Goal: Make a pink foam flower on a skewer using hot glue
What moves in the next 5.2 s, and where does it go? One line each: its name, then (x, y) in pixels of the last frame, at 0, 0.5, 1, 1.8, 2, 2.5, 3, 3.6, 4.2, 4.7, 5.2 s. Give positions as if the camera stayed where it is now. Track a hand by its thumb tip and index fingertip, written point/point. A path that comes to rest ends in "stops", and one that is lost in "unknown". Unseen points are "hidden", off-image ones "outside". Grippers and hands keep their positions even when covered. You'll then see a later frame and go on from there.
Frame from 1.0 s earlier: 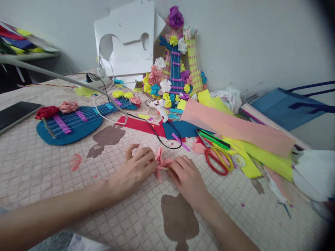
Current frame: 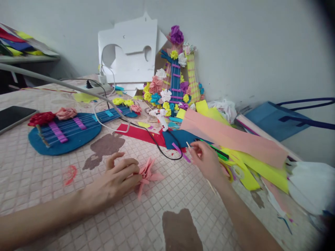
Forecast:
white hot glue gun: (160, 117) (157, 114) (186, 158) (172, 177) (172, 177) (180, 182) (187, 160) (163, 118) stops
right hand: (191, 149)/(190, 146) (156, 119)/(159, 119) (186, 177)/(184, 169) (176, 189)/(182, 191) (176, 188)/(183, 190) (180, 196)/(181, 192) (185, 171)/(184, 165) (162, 124)/(163, 122) (168, 133)/(170, 124) (153, 175)/(152, 155) (151, 175)/(150, 157)

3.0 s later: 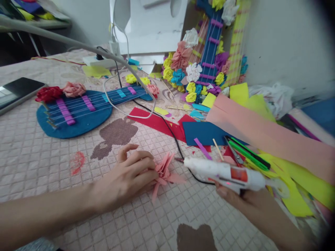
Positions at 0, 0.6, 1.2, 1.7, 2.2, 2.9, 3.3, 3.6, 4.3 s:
white hot glue gun: (226, 175) (187, 104) (192, 105) stops
right hand: (216, 184)/(213, 174) (184, 111)/(184, 109) (194, 127)/(198, 114) (170, 179)/(172, 156) (168, 178)/(168, 157) (171, 192)/(160, 183) (170, 188)/(165, 180) (171, 186)/(168, 174) (170, 187)/(162, 180)

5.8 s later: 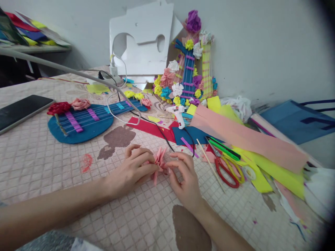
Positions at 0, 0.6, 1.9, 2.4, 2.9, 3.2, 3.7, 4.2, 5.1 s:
pink foam flower: (159, 164) (157, 163) (158, 165) (157, 165) (158, 167) (159, 167) (158, 167) (159, 167) (166, 168)
wooden skewer: (210, 165) (210, 165) (210, 165) (210, 165) (210, 165) (210, 165) (212, 168) (209, 149) (185, 161)
left hand: (153, 169)/(161, 171) (149, 159)/(151, 157) (149, 167)/(147, 168) (151, 167)/(150, 168) (151, 167)/(149, 168) (150, 167)/(149, 168) (146, 158)/(148, 160) (147, 157)/(148, 155) (153, 174)/(151, 170)
right hand: (173, 170)/(166, 167) (179, 164)/(175, 161) (172, 162)/(166, 160) (163, 159)/(162, 160) (163, 156)/(165, 163) (186, 145)/(184, 151) (211, 148)/(211, 152) (210, 150)/(207, 150) (185, 160)/(182, 159)

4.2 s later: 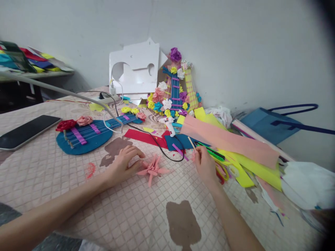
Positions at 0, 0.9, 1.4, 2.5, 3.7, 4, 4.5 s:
pink foam flower: (153, 169) (159, 169) (159, 169) (163, 167) stops
wooden skewer: (196, 152) (176, 164) (167, 176) (163, 179) stops
left hand: (143, 161)/(144, 160) (148, 175)/(146, 172) (149, 173)/(147, 174) (157, 181)/(163, 179) stops
right hand: (195, 152)/(194, 153) (175, 162)/(173, 162) (167, 178)/(170, 183) (167, 180)/(165, 180) stops

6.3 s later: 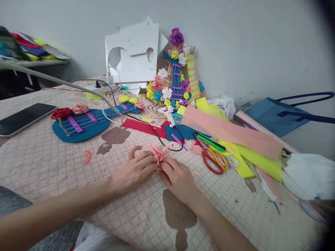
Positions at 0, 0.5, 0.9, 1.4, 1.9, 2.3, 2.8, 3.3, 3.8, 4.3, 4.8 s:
wooden skewer: (160, 169) (160, 169) (160, 169) (161, 169) (162, 169) (161, 169) (193, 174) (193, 175) (194, 176) (194, 173) hidden

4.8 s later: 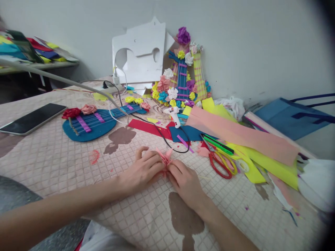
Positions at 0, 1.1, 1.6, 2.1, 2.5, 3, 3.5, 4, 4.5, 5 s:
right hand: (169, 171)/(166, 171) (169, 172)/(167, 173) (167, 174)/(166, 180) (166, 178)/(166, 177) (166, 172)/(165, 172) (166, 172)/(166, 175) (167, 172)/(167, 174) (163, 177)/(164, 182) (168, 171)/(167, 172) (164, 172)/(166, 176)

